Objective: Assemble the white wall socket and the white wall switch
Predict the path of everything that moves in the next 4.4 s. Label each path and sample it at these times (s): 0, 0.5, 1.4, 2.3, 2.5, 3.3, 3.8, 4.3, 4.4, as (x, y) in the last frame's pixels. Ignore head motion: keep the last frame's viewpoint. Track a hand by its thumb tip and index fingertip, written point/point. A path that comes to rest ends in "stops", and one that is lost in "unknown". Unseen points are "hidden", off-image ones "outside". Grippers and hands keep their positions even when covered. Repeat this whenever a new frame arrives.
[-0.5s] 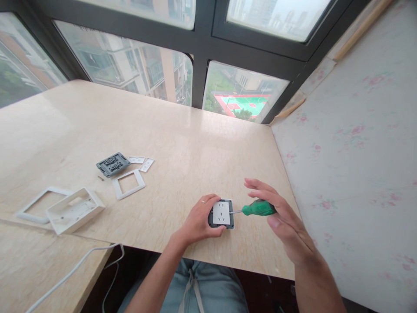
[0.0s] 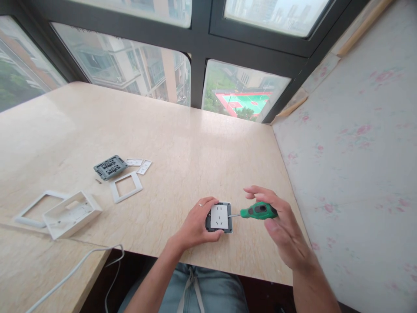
green-handled screwdriver: (252, 212) (253, 208) (250, 215) (248, 211) (253, 211) (236, 216) (226, 222) (232, 218) (231, 217)
white wall socket with grey rim: (220, 217) (220, 216) (219, 218) (218, 219) (218, 219) (223, 232) stops
left hand: (220, 232)/(220, 202) (219, 232)/(219, 202) (221, 234)/(214, 199) (220, 234)/(215, 201) (220, 234)/(216, 200) (216, 225)/(207, 194) (216, 222)/(212, 198) (227, 221)/(226, 207) (230, 223)/(227, 210)
right hand: (265, 221)/(256, 199) (258, 218)/(258, 196) (260, 224)/(255, 210) (246, 219)/(249, 202) (260, 216)/(261, 197) (240, 221)/(240, 202) (222, 230)/(222, 211) (220, 234)/(225, 208) (231, 244)/(235, 203)

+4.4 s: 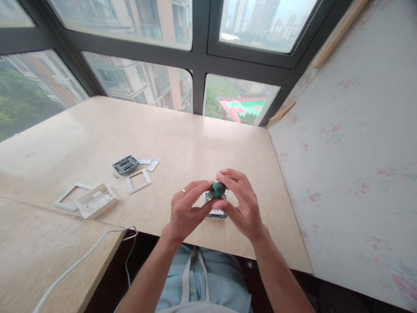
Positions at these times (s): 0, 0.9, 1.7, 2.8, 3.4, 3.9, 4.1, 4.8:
green-handled screwdriver: (217, 190) (198, 188) (195, 185) (196, 186) (199, 187) (209, 185) stops
left hand: (218, 198)/(215, 186) (202, 194)/(195, 184) (199, 189)/(191, 179) (200, 190)/(192, 180) (201, 193)/(197, 177) (219, 186)/(210, 179) (209, 182)/(214, 180) (203, 176)/(217, 181)
right hand: (216, 206)/(218, 178) (216, 218)/(216, 203) stops

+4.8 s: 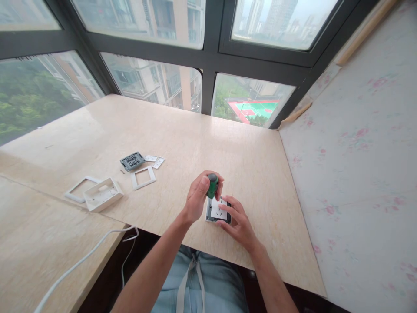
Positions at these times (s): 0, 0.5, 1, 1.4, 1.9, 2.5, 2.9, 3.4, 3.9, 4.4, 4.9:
left hand: (206, 176)/(221, 183) (211, 177)/(223, 183) (223, 189)/(214, 179) (205, 180)/(221, 181) (209, 184)/(225, 181) (211, 185)/(224, 181) (219, 186)/(216, 181) (208, 182)/(216, 180) (209, 182)/(221, 177) (225, 192)/(222, 185) (220, 184)/(211, 178)
right hand: (219, 221)/(218, 207) (215, 222)/(217, 194) (212, 226)/(214, 198) stops

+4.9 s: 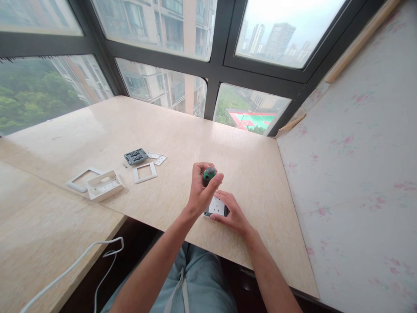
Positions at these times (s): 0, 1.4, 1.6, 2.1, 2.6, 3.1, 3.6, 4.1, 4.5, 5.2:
green-handled screwdriver: (208, 177) (213, 181) (213, 179) (216, 174) (216, 173) (212, 176) (216, 182) (215, 179) (214, 185) (216, 181)
left hand: (220, 176)/(212, 171) (212, 172)/(219, 166) (210, 167)/(219, 166) (221, 173)/(221, 170) (224, 171)/(219, 171) (211, 157)/(219, 178) (216, 166)/(219, 174) (225, 169)/(221, 183) (218, 170)/(223, 171) (223, 169)/(223, 173)

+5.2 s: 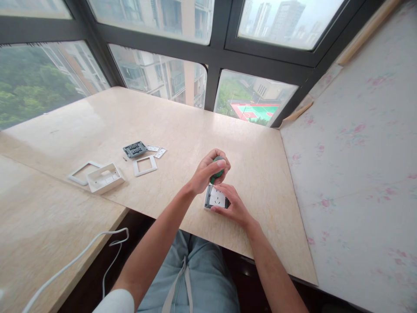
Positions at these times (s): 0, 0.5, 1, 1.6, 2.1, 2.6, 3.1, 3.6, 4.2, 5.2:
green-handled screwdriver: hidden hidden hidden hidden (193, 185) (194, 194) (196, 189) (195, 186) (167, 191) hidden
left hand: (224, 160)/(223, 164) (220, 168)/(229, 174) (219, 155)/(226, 163) (218, 157)/(227, 171) (216, 191)/(206, 188) (213, 211)/(215, 186) (212, 209)/(215, 187) (212, 208)/(214, 189) (208, 205)/(211, 189) (161, 232)/(173, 210)
right hand: (212, 208)/(213, 186) (211, 209)/(213, 187) (212, 209)/(213, 187) (212, 209)/(213, 186) (214, 216)/(220, 182) (215, 213)/(222, 182) (218, 208)/(221, 184) (219, 205)/(222, 185) (220, 204)/(223, 185) (184, 212)/(179, 200)

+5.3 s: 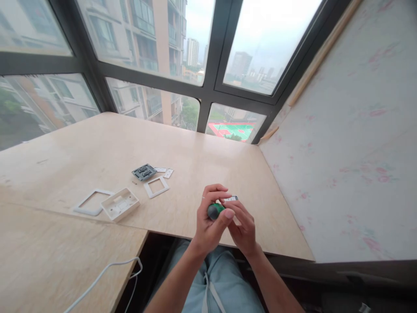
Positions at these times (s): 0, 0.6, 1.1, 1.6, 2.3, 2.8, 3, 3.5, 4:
green-handled screwdriver: (218, 211) (243, 188) (243, 190) (242, 189) (243, 189) stops
left hand: (232, 211)/(231, 198) (216, 210)/(212, 199) (218, 213)/(214, 202) (216, 214)/(215, 206) (214, 210)/(214, 206) (212, 209)/(214, 206) (209, 212)/(210, 209) (209, 209)/(210, 213) (209, 213)/(206, 217)
right hand: (226, 215)/(221, 206) (248, 189)/(244, 188) (245, 191)/(243, 187) (241, 190)/(237, 186) (241, 189)/(238, 187) (211, 182)/(209, 184) (176, 197)/(173, 198) (167, 197)/(161, 194) (169, 195)/(167, 196)

